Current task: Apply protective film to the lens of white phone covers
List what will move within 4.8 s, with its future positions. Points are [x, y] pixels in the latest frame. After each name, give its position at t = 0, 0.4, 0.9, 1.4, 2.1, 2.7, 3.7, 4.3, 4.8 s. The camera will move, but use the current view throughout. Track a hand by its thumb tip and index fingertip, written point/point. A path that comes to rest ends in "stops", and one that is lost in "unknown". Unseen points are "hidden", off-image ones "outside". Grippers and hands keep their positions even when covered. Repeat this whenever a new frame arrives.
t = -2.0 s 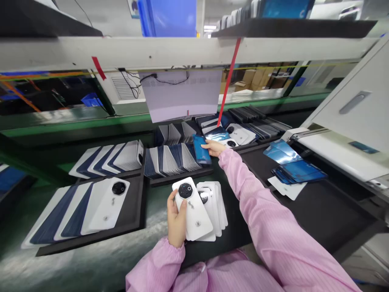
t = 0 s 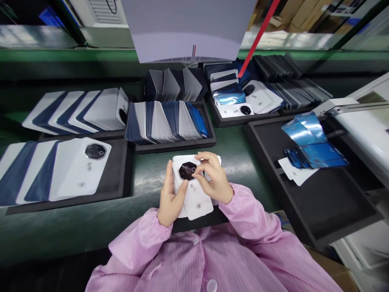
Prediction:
white phone cover: [193, 187] [190, 188] [187, 186] [186, 185] [187, 186] [186, 187] [190, 192] [190, 191] [216, 163]
left hand: [185, 181]/[169, 161] [186, 179]/[172, 159] [184, 180]/[170, 159] [183, 179]/[168, 158] [185, 179]/[170, 159] [185, 178]/[171, 159] [189, 181]/[176, 161] [191, 182]/[176, 160] [176, 175]/[163, 159]
right hand: [196, 173]/[196, 175] [196, 174]/[196, 176] [192, 184]/[193, 185] [193, 191]/[197, 191] [194, 179]/[194, 180] [193, 181]/[192, 174] [216, 157]/[209, 155] [198, 170]/[201, 150] [229, 147]/[226, 150]

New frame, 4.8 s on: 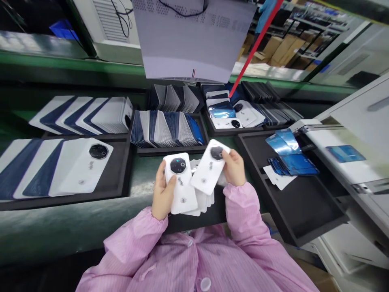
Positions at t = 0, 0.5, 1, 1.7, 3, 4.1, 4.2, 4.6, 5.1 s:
white phone cover: [210, 166] [202, 184] [199, 166] [199, 166] [199, 166] hidden hidden hidden hidden
white phone cover: [181, 183] [182, 185] [186, 187] [181, 182] [181, 182] [200, 183] [200, 185] [199, 166] [199, 166]
white phone cover: hidden hidden hidden hidden hidden [179, 184] [180, 185] [188, 187] [183, 184]
left hand: [176, 174]/[163, 161] [177, 175]/[164, 161] [184, 183]/[173, 164] [179, 175]/[165, 160] [178, 177]/[164, 161] [176, 174]/[161, 160] [178, 175]/[164, 161] [185, 185]/[176, 166] [180, 175]/[166, 161]
right hand: [221, 152]/[219, 155] [200, 167]/[204, 159] [191, 167]/[194, 166] [188, 188]/[182, 188] [189, 188]/[184, 188] [201, 168]/[207, 159] [200, 168]/[204, 158] [193, 170]/[196, 168] [188, 185]/[185, 187]

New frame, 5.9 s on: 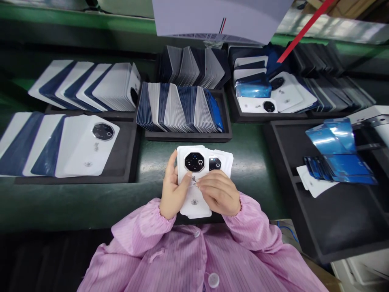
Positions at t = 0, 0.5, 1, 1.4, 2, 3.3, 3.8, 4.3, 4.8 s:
white phone cover: [194, 181] [195, 182] [211, 179] [215, 178] [219, 195] hidden hidden hidden hidden
white phone cover: hidden hidden [192, 169] [192, 181] [201, 185] [194, 179] [195, 181] [201, 191] [202, 191]
left hand: [192, 171]/[176, 151] [192, 171]/[177, 151] [196, 175]/[183, 153] [190, 172]/[175, 151] [199, 181]/[190, 159] [194, 171]/[181, 152] [193, 175]/[193, 168] [198, 184]/[203, 188] [198, 187]/[204, 191]
right hand: [202, 189]/[195, 190] [204, 185]/[198, 185] [223, 163]/[230, 149] [221, 162]/[225, 154] [211, 169]/[215, 171] [206, 183]/[207, 184] [204, 184]/[205, 185] [217, 170]/[215, 160] [217, 171]/[217, 166]

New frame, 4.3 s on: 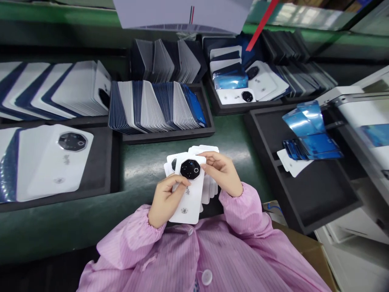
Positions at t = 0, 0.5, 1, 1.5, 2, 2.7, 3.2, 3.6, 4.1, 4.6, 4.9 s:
red sticker strip: [261, 25] [261, 25] [261, 25] [261, 25] [261, 25] [261, 25] hidden outside outside stops
left hand: [185, 182]/[189, 186] [185, 185]/[191, 188] [184, 185]/[191, 188] [185, 184]/[190, 187] [188, 183]/[187, 185] [190, 181]/[175, 156] [188, 183]/[187, 172] [184, 180]/[186, 174] stops
right hand: [201, 165]/[198, 155] [200, 167]/[201, 161] [200, 166]/[200, 161] [201, 166]/[200, 161] [201, 165]/[199, 160] [207, 162]/[203, 155] [258, 43]/[259, 45] [257, 44]/[254, 43] [243, 65]/[242, 65] [220, 136]/[219, 133] [207, 158]/[206, 144]

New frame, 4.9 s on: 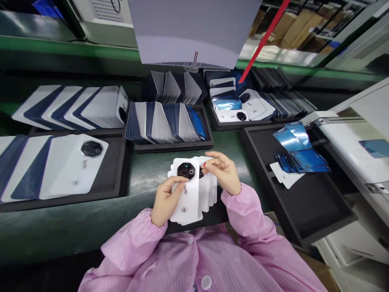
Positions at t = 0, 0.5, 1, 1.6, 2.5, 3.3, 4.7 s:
white phone cover: [185, 190] [187, 189] [187, 189] [188, 189] [226, 146] [198, 121] [199, 125]
left hand: [183, 182]/[187, 182] [184, 184]/[189, 184] [184, 184]/[190, 184] [185, 186]/[191, 187] [189, 187]/[177, 166] [184, 181]/[177, 167] [206, 202]/[206, 184]
right hand: [206, 165]/[205, 154] [199, 168]/[199, 170] [198, 168]/[197, 169] [197, 167]/[197, 165] [231, 141]/[211, 148] [195, 119]/[198, 121] [200, 182]/[204, 180]

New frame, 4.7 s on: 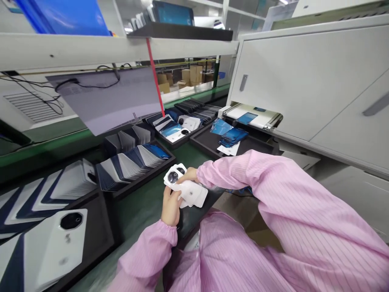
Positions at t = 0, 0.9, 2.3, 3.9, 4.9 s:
stack of white phone covers: [185, 187] [168, 173] [111, 216] [98, 208] [106, 160]
left hand: [182, 190]/[178, 180] [165, 172]/[153, 167] [92, 230]/[100, 231] [122, 207]/[105, 188] [201, 183]/[205, 179]
right hand: [177, 184]/[180, 182] [179, 178]/[177, 166] [119, 210]/[106, 192] [113, 217]/[103, 210] [240, 126]/[240, 127]

